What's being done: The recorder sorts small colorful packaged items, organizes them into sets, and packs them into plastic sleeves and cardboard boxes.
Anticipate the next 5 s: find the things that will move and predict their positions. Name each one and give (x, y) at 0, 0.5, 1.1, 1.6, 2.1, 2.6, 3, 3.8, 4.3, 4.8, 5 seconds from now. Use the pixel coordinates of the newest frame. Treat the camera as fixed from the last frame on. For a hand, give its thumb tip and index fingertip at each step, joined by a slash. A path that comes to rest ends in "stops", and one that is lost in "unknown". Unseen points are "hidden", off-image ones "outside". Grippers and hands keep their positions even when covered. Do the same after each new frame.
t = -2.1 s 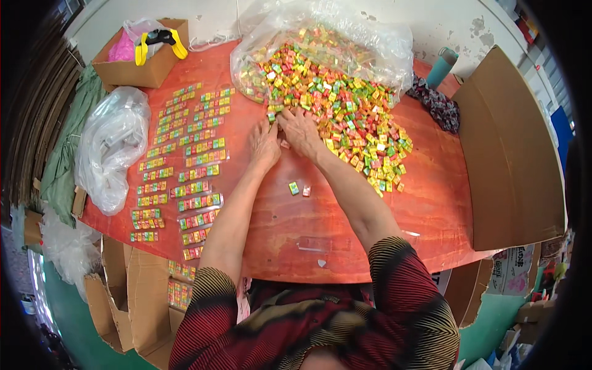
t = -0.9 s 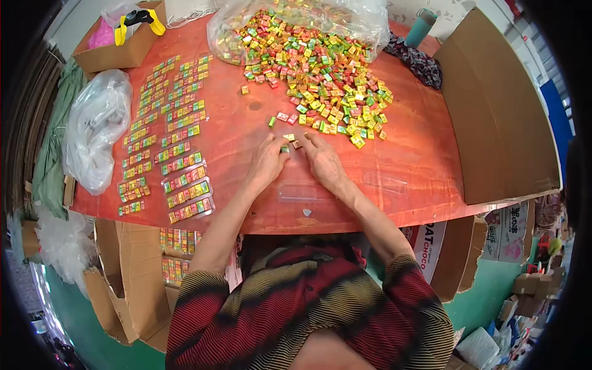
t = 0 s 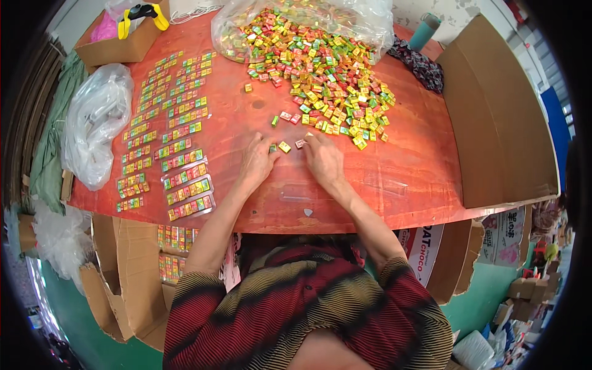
small yellow wrapped candy: (284, 146) (290, 148) (299, 154) hidden hidden hidden hidden hidden (313, 154) stops
small pink wrapped candy: (300, 143) hidden hidden (311, 157) (283, 151) (299, 155) (307, 155) (322, 155) stops
small pink wrapped candy: (295, 118) (295, 118) (295, 118) (295, 118) (295, 118) (295, 118) (322, 158) (328, 157) stops
left hand: (278, 156)/(276, 142) (289, 157)/(287, 143) (300, 163)/(301, 146) (312, 166)/(312, 151) (286, 160)/(284, 150) (304, 165)/(302, 146) (318, 168)/(320, 153) (323, 166)/(325, 149) (315, 165)/(319, 145) (316, 168)/(320, 148) (310, 165)/(311, 146)
right hand: (305, 149)/(307, 144) (301, 151)/(304, 147) (312, 162)/(309, 146) (324, 152)/(322, 139) (293, 134)/(292, 129) (325, 159)/(326, 140) (329, 166)/(330, 153) (337, 167)/(336, 148) (335, 169)/(335, 145) (355, 144)/(364, 136) (363, 148)/(368, 138)

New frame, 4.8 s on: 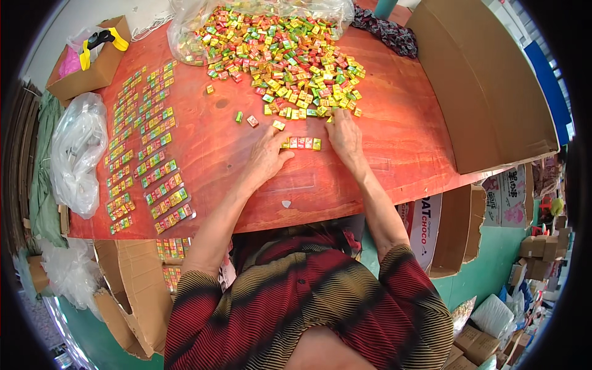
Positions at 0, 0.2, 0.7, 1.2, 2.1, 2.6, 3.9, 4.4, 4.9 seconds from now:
small yellow wrapped candy: (286, 142) (286, 142) (286, 142) (286, 142) (286, 142) (284, 143) (274, 181) stops
small pink wrapped candy: (293, 142) (293, 142) (293, 142) (293, 142) (293, 142) (291, 144) (281, 180) stops
small pink wrapped candy: (302, 142) (302, 142) hidden hidden (302, 142) hidden (288, 180) stops
left hand: (291, 156)/(291, 135) (284, 154)/(281, 135) (278, 152)/(277, 136) (266, 153)/(265, 138) (273, 154)/(271, 131) (278, 152)/(278, 135) (289, 204)/(268, 171) (281, 201)/(264, 170) (274, 196)/(264, 174)
right hand: (328, 124)/(336, 115) (336, 127)/(340, 115) (285, 144)/(284, 129) (283, 147)/(279, 131) (312, 150)/(312, 129) (299, 152)/(289, 134) unknown

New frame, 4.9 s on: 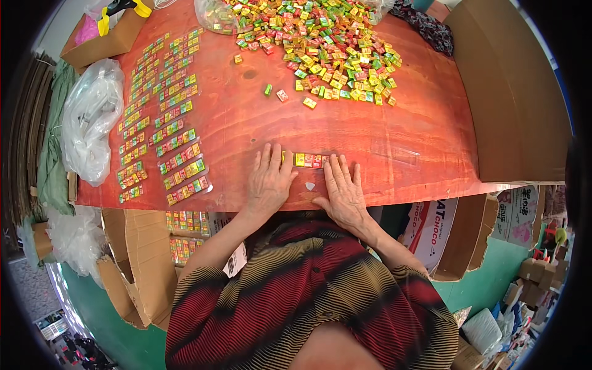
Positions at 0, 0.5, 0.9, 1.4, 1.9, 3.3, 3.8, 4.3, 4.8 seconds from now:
clear plastic sleeve: (308, 161) (308, 161) (307, 161) (307, 160) (308, 160) (249, 152) (228, 135) stops
clear plastic sleeve: (395, 153) (395, 153) (395, 153) (395, 153) (395, 153) (374, 157) (325, 177) stops
small green wrapped candy: (268, 90) (268, 90) (268, 90) (268, 90) (268, 90) (268, 90) (281, 102) (292, 114) (299, 112)
small yellow wrapped candy: (310, 103) (310, 103) (310, 103) (310, 103) (310, 103) (310, 103) (322, 106) (333, 109) (330, 108)
left hand: (296, 176)/(289, 152) (288, 166)/(287, 152) (284, 165)/(286, 159) (282, 163)/(284, 154) (289, 163)/(287, 155) (269, 159)/(267, 138) (277, 97)/(278, 91) (295, 121)/(289, 109) (305, 119)/(300, 105)

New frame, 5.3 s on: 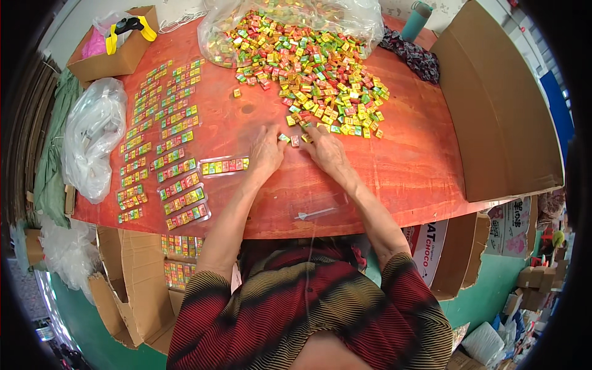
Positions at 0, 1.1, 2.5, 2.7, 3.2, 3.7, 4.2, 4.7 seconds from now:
small pink wrapped candy: (295, 141) hidden (316, 155) (318, 154) (319, 159) stops
left hand: (285, 142)/(280, 130) (307, 156)/(307, 145) (318, 169)/(314, 150) (319, 168)/(316, 150) (319, 170)/(320, 155) (319, 168)/(319, 152) (309, 169)/(311, 148) (310, 168)/(312, 153)
right hand: (308, 142)/(312, 133) (309, 116)/(310, 113) (327, 160)/(326, 149) (336, 139)/(336, 134) (351, 152)/(361, 149) (342, 159)/(341, 145) (349, 166)/(346, 149) (332, 170)/(329, 152)

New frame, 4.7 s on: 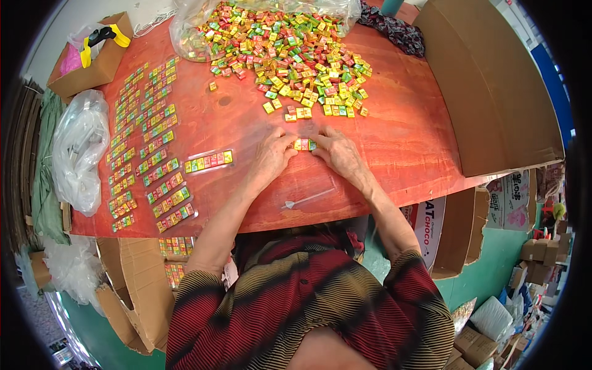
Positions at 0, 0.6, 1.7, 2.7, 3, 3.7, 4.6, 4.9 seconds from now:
clear plastic sleeve: (209, 161) (209, 161) (209, 161) (209, 161) (209, 161) (209, 161) (211, 147) (226, 149)
clear plastic sleeve: (309, 192) (309, 192) (303, 192) (306, 192) (311, 186) (306, 190) (258, 134) (264, 152)
small pink wrapped candy: (304, 144) (305, 145) (304, 192) hidden hidden hidden hidden hidden
left hand: (296, 155)/(296, 138) (294, 153)/(296, 139) (300, 212)/(295, 193) (309, 223)/(290, 189) (282, 220)/(270, 193) (289, 215)/(280, 191) (228, 140)/(229, 144) (234, 144)/(244, 144)
right hand: (319, 154)/(314, 136) (324, 157)/(316, 136) (320, 211)/(321, 186) (319, 214)/(318, 180) (293, 222)/(288, 186) (330, 179)/(330, 174) (242, 131)/(239, 127) (258, 150)/(254, 146)

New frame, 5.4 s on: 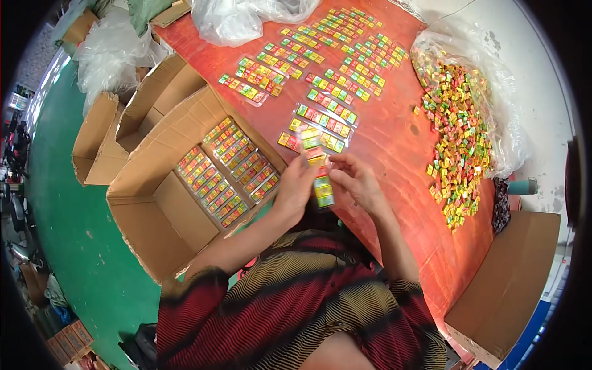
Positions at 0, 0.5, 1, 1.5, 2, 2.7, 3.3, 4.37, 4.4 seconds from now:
clear plastic sleeve: (313, 151) (269, 161) (284, 159) (278, 158) (277, 157) (279, 157) (281, 159) (273, 181) (272, 183)
clear plastic sleeve: (321, 181) (285, 183) (301, 181) (294, 183) (293, 183) (294, 184) (294, 184) (282, 204) (281, 207)
candy-filled plastic sleeve: (294, 143) (294, 143) (294, 143) (294, 143) (294, 143) (294, 143) (298, 159) (277, 174) (277, 177)
candy-filled plastic sleeve: (324, 138) (311, 136) (319, 144) (320, 141) (318, 151) (314, 156) (301, 159) (277, 176) (277, 179)
left hand: (318, 163)/(321, 156) (279, 169)/(281, 162) (295, 165)/(295, 160) (287, 167)/(285, 159) (285, 167)/(285, 158) (283, 165)/(285, 161) (284, 160)/(287, 163) (289, 179)/(286, 172) (291, 184)/(288, 176)
right hand: (335, 170)/(333, 161) (335, 152)/(338, 144) (343, 159)/(344, 147) (342, 153)/(347, 137) (332, 171)/(339, 155) (329, 171)/(328, 169) (309, 174)/(317, 165) (302, 194)/(302, 168) (303, 188)/(304, 164)

